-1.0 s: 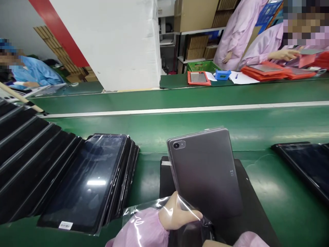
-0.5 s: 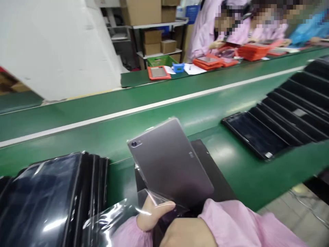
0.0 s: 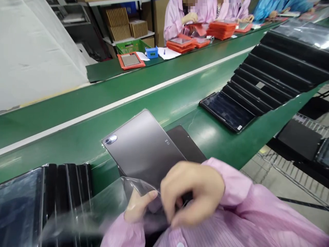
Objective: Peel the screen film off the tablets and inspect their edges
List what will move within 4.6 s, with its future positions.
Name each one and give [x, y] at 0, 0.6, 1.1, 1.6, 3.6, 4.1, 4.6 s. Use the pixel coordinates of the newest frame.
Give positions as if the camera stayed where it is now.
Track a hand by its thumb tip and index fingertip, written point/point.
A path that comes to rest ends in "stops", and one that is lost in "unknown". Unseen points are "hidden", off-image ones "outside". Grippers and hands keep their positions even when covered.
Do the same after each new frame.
grey tablet: [144, 156] [147, 160] [193, 142] [194, 166] [171, 142] stops
grey tablet: hidden hidden [137, 164] [128, 161] [144, 155] [150, 159] [133, 198]
clear plastic film: [108, 216] [144, 157] [191, 142] hidden hidden hidden hidden
clear plastic film: hidden hidden [135, 162] [128, 161] [140, 167] [150, 159] hidden
left hand: [157, 188]/[153, 181] [157, 186]/[150, 175] [146, 182]/[142, 170] [131, 182]/[129, 184] [152, 185]/[149, 171] [148, 188]/[149, 165] [112, 200]/[105, 183]
right hand: [168, 230]/[174, 222] [173, 172]/[171, 162] [218, 144]/[215, 140] [202, 196]/[186, 193] [157, 186]/[167, 189] [164, 164]/[155, 153] [189, 202]/[164, 190]

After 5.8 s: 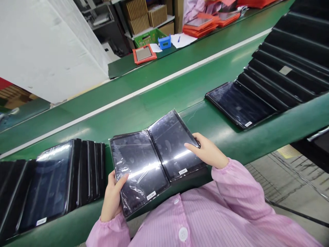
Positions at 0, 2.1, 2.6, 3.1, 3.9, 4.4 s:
grey tablet: [176, 144] [238, 106] [242, 102] [245, 99] [223, 94] [223, 94]
grey tablet: [138, 170] [225, 119] [229, 115] [231, 111] hidden hidden
grey tablet: hidden [142, 149] [143, 154] [143, 157] [142, 162] [141, 161]
left hand: [128, 171]/[123, 169] [176, 131]/[169, 124] [131, 141]/[122, 136] unknown
right hand: [184, 144]/[186, 139] [260, 124]/[252, 125] unknown

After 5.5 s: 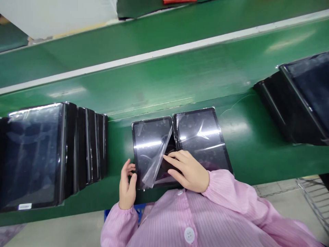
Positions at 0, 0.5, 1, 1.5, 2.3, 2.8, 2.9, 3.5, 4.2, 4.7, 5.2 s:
grey tablet: [203, 141] [203, 141] [203, 141] [203, 141] [203, 141] [200, 145] [200, 145] [206, 150] stops
clear screen film: [154, 155] [152, 153] [164, 162] [160, 147] [167, 174] [156, 154] stops
clear screen film: [203, 141] [203, 141] [203, 141] [203, 141] [203, 141] [203, 141] [203, 141] [192, 138] [195, 142] [203, 156] [225, 163]
left hand: [136, 173]/[130, 160] [144, 178]/[134, 156] [144, 178]/[135, 156] [146, 180]/[136, 156] [144, 187]/[137, 165] [177, 176]/[177, 160] [192, 185]/[194, 166] [176, 159]/[177, 163] [187, 178]/[190, 177] [183, 166]/[171, 147] [173, 166]/[157, 145]
right hand: [169, 168]/[163, 158] [164, 158]/[156, 155] [179, 167]/[174, 173] [175, 161]/[165, 160] [175, 153]/[174, 143] [212, 145]/[212, 131] [220, 147]/[220, 134] [241, 154]/[234, 145] [229, 138]/[216, 143] [231, 151]/[229, 153] [234, 144]/[233, 142]

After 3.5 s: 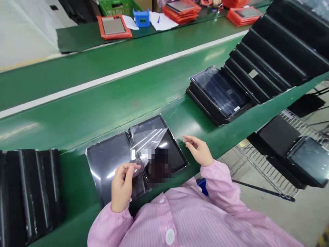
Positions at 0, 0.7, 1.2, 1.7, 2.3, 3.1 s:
grey tablet: [114, 170] [114, 170] [114, 170] [114, 170] [120, 171] [123, 187]
grey tablet: [157, 149] [157, 149] [157, 149] [157, 149] [159, 149] [121, 178]
clear screen film: [147, 143] [154, 145] [158, 155] [180, 155] [161, 145] hidden
left hand: [133, 167]/[138, 170] [147, 180]/[153, 177] [147, 170]/[131, 157] [136, 174]/[116, 159] [108, 177]/[98, 176] [103, 178]/[105, 169]
right hand: [187, 143]/[182, 137] [171, 133]/[167, 140] [168, 144]/[171, 146] [175, 137]/[177, 135] [163, 137]/[168, 131] [128, 156]/[131, 141]

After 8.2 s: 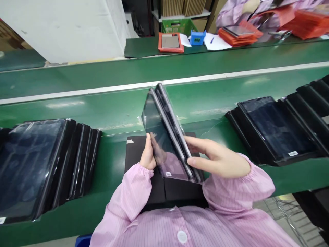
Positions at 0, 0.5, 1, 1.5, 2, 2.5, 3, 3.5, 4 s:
grey tablet: [178, 130] [166, 122] [161, 118] stops
grey tablet: [164, 137] [154, 132] [151, 129] [149, 130] stops
left hand: [149, 132]/[160, 132] [137, 133]/[150, 130] [134, 134]/[146, 128] [132, 134]/[142, 129] [133, 134]/[144, 129] [133, 134]/[142, 132] [131, 134]/[144, 130] [132, 134]/[141, 133] [133, 133]/[143, 132]
right hand: [185, 160]/[167, 133] [202, 171]/[171, 140] [193, 159]/[165, 141] [193, 155]/[165, 137] [194, 157]/[164, 139] [196, 160]/[164, 141] [193, 156]/[164, 139] [195, 159]/[163, 141] [194, 161]/[163, 140]

